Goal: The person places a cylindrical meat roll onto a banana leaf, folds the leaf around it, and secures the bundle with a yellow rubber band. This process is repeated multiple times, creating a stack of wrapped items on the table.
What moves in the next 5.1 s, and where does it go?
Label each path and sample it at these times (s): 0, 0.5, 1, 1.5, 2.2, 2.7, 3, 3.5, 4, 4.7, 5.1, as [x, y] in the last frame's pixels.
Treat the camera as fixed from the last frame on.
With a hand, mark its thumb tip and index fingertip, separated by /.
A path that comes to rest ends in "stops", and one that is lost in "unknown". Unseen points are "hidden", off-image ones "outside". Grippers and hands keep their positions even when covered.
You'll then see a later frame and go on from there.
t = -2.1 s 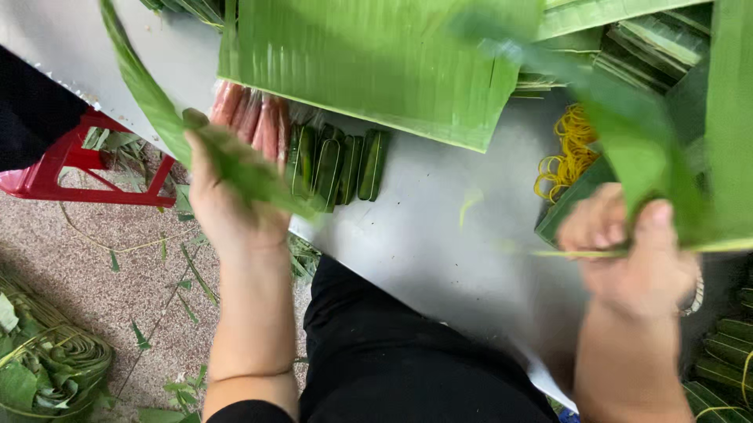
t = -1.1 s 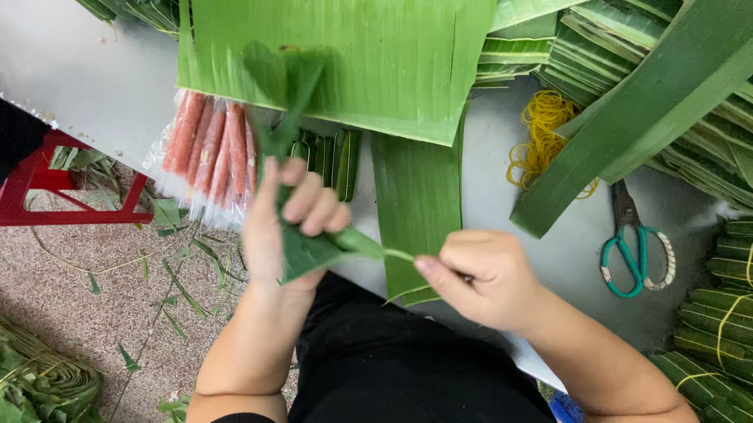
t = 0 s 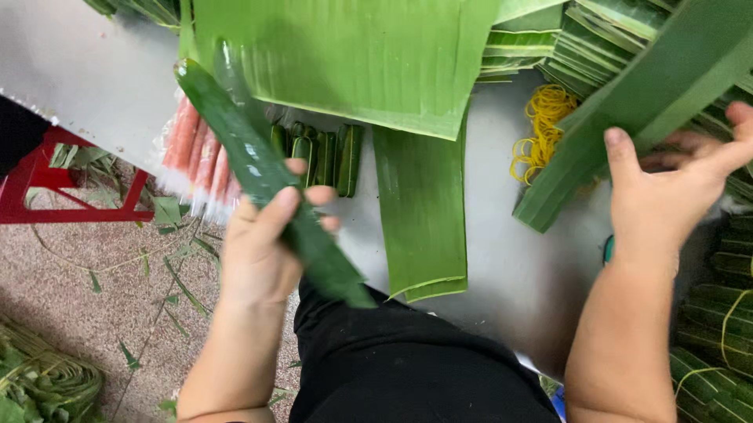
narrow dark banana leaf strips: [273, 182] [380, 172] [372, 172] [369, 161] [474, 122] [406, 261] [419, 248] [411, 203] [411, 204] [416, 208] [418, 207]
long dark banana leaf strip: [641, 106] [673, 138] [683, 112] [653, 101] [435, 189] [402, 255] [420, 245] [408, 186] [410, 185] [415, 185] [420, 185]
pink meat roll in plastic: hidden hidden hidden hidden hidden hidden hidden [185, 124] [276, 199] [421, 237] [425, 234]
left hand: [287, 201]/[290, 172] [387, 198]/[401, 154] [382, 193]/[402, 166] [374, 183]/[395, 163] [430, 242]/[456, 220] [424, 222]/[438, 220] [430, 273]/[415, 264] [184, 133]/[170, 114] [307, 223]/[290, 201] [403, 244]/[395, 240] [421, 256]/[422, 233]
right hand: [622, 148]/[734, 110] [724, 123]/[752, 106] [697, 69]/[720, 58] [736, 74]/[751, 69] [466, 169]/[468, 116] [438, 239]/[438, 224] [446, 225]/[461, 224] [421, 255]/[397, 237] [411, 265]/[394, 230] [445, 238]/[461, 241] [444, 257]/[439, 236]

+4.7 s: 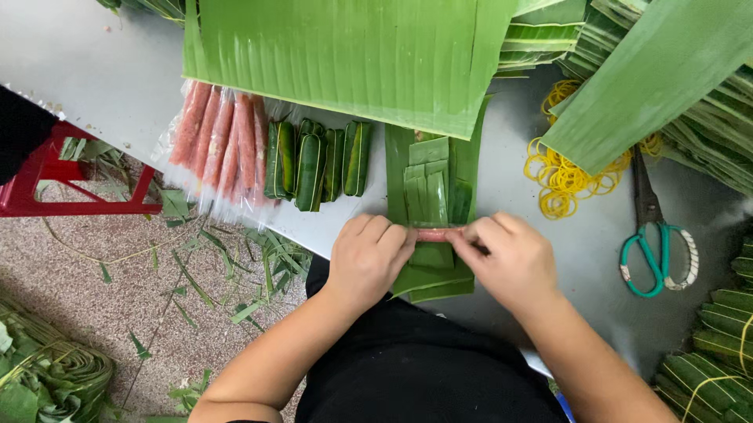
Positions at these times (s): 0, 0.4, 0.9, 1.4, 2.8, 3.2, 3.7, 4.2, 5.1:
wide banana leaf wrapper: [432, 211] [432, 211] [432, 211] [432, 211] [434, 219] [432, 201] [425, 160] [421, 187] [436, 229]
narrow dark banana leaf strips: [427, 206] [430, 205] [433, 196] [430, 174] hidden hidden hidden hidden hidden
long dark banana leaf strip: [428, 182] [433, 182] [432, 173] [430, 153] [424, 199] hidden hidden hidden hidden
left hand: [413, 242]/[404, 238] [430, 255]/[433, 231] [430, 227]/[423, 210] [423, 187]/[421, 171] [426, 234]/[418, 219] [423, 216]/[420, 191] [407, 176]/[415, 147] [429, 214]/[413, 159] [443, 277]/[434, 178]
right hand: [456, 237]/[472, 241] [454, 257]/[450, 235] [449, 229]/[448, 208] [446, 191]/[443, 174] [441, 235]/[440, 212] [443, 216]/[439, 186] [448, 181]/[434, 155] [451, 209]/[447, 166] [428, 276]/[438, 211]

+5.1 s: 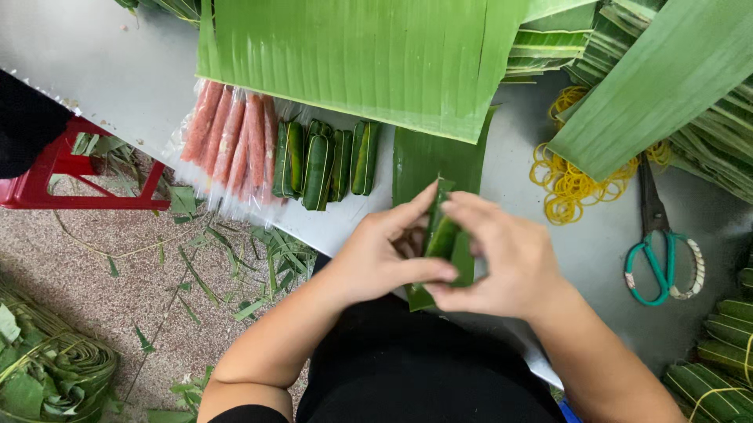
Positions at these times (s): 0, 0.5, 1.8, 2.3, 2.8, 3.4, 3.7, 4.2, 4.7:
wide banana leaf wrapper: [441, 229] [428, 226] [445, 248] [467, 246] [451, 251] [436, 259] [430, 239] [371, 192] [426, 250]
yellow rubber band: hidden hidden hidden hidden hidden [467, 215] [442, 231] [413, 223] [454, 246]
left hand: [447, 278]/[440, 180] [432, 278]/[428, 194] [440, 298]/[434, 203] [432, 263]/[470, 227] [447, 289]/[449, 218] [411, 320]/[449, 205] [429, 282]/[419, 191] [357, 222]/[396, 160] [443, 286]/[408, 197]
right hand: [432, 277]/[443, 212] [472, 257]/[469, 250] [474, 222]/[464, 203] [483, 237]/[477, 220] [539, 190]/[557, 184] [472, 240]/[463, 241] [467, 290]/[462, 277] [445, 303]/[446, 286] [449, 263]/[421, 224]

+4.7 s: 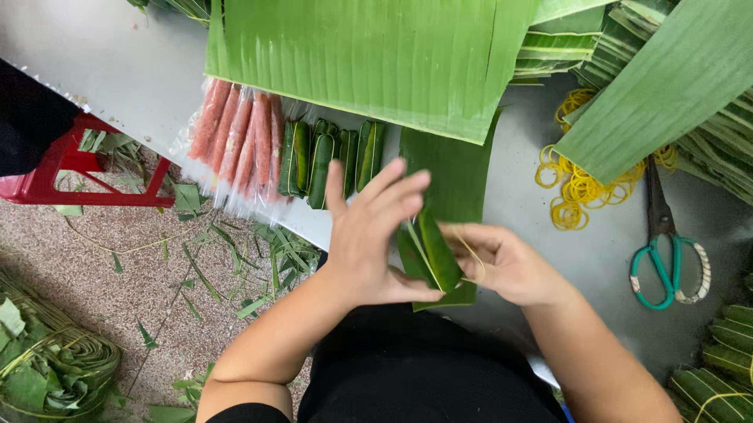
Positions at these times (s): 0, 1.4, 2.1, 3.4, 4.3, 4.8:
wide banana leaf wrapper: [433, 250] [357, 157] stops
long pale banana leaf strip: [657, 86] [598, 143] [486, 120] [450, 231] [435, 201] [442, 198]
yellow rubber band: [461, 247] [357, 157] stops
left hand: [449, 287]/[416, 197] [443, 255]/[451, 184] [392, 233]/[404, 205] [125, 200]/[183, 199] [210, 117]/[189, 100] [232, 146]/[199, 125]
right hand: [454, 264]/[426, 224] [498, 236]/[500, 209] [732, 121]/[683, 77] [489, 229]/[486, 207] [433, 264]/[411, 241] [416, 268]/[413, 228]

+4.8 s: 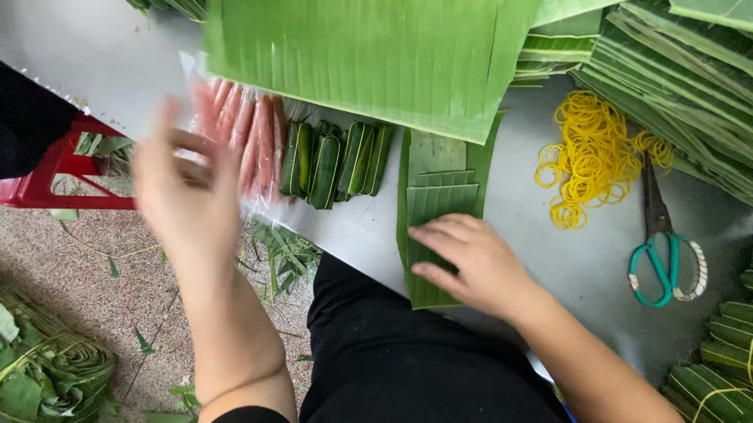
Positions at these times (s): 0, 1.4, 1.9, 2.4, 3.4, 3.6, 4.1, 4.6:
wide banana leaf wrapper: [445, 217] [445, 217] [445, 217] [445, 217] [448, 203] [440, 213] [447, 209] [449, 202]
long pale banana leaf strip: [440, 202] [449, 201] [446, 195] [438, 194] [438, 192] [424, 204] [429, 211] [435, 206]
pink meat roll in plastic: [202, 129] [446, 243] hidden hidden hidden hidden hidden hidden
left hand: [232, 150]/[199, 128] [436, 258]/[437, 237] [434, 241]/[426, 226] [414, 311]/[438, 287] [443, 222]/[446, 187] [438, 274]/[436, 249] [437, 255]/[431, 236] [429, 233]/[434, 206]
right hand: [415, 271]/[411, 232] [461, 260]/[455, 240] [457, 242]/[456, 217] [457, 238]/[454, 218] [451, 254]/[452, 224] [454, 274]/[448, 244] [450, 270]/[455, 250] [448, 230]/[452, 215]

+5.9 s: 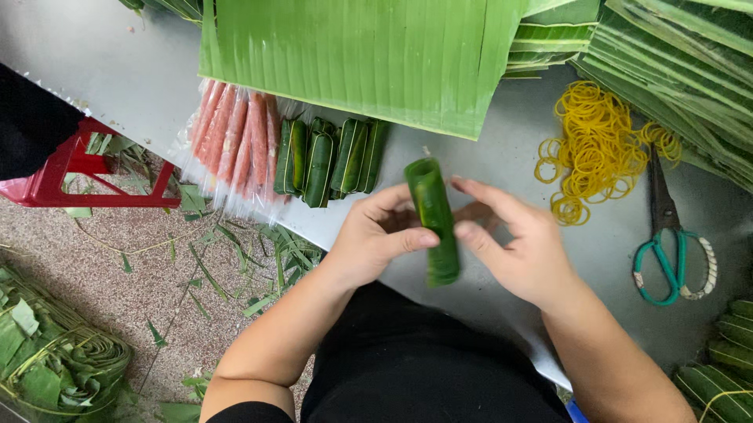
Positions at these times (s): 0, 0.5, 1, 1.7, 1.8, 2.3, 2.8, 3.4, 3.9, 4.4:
wide banana leaf wrapper: [433, 221] [459, 251] [444, 248] [462, 256] [448, 252] [476, 254] [463, 266] [430, 242] [406, 201] [437, 235]
yellow rubber band: hidden hidden hidden hidden hidden hidden hidden [470, 224] [422, 259] [423, 242]
left hand: [432, 240]/[440, 186] [437, 287]/[446, 189] [455, 273]/[454, 211] [443, 250]/[472, 252] [449, 262]/[466, 230] [455, 283]/[484, 216] [463, 307]/[457, 219] [415, 296]/[447, 192] [430, 265]/[397, 164] [415, 290]/[458, 183]
right hand: [457, 223]/[457, 178] [450, 291]/[461, 229] [445, 288]/[450, 226] [437, 267]/[439, 239] [449, 285]/[441, 248] [495, 228]/[484, 218] [544, 162]/[556, 155] [484, 233]/[488, 227] [443, 310]/[446, 304] [439, 302]/[442, 300]

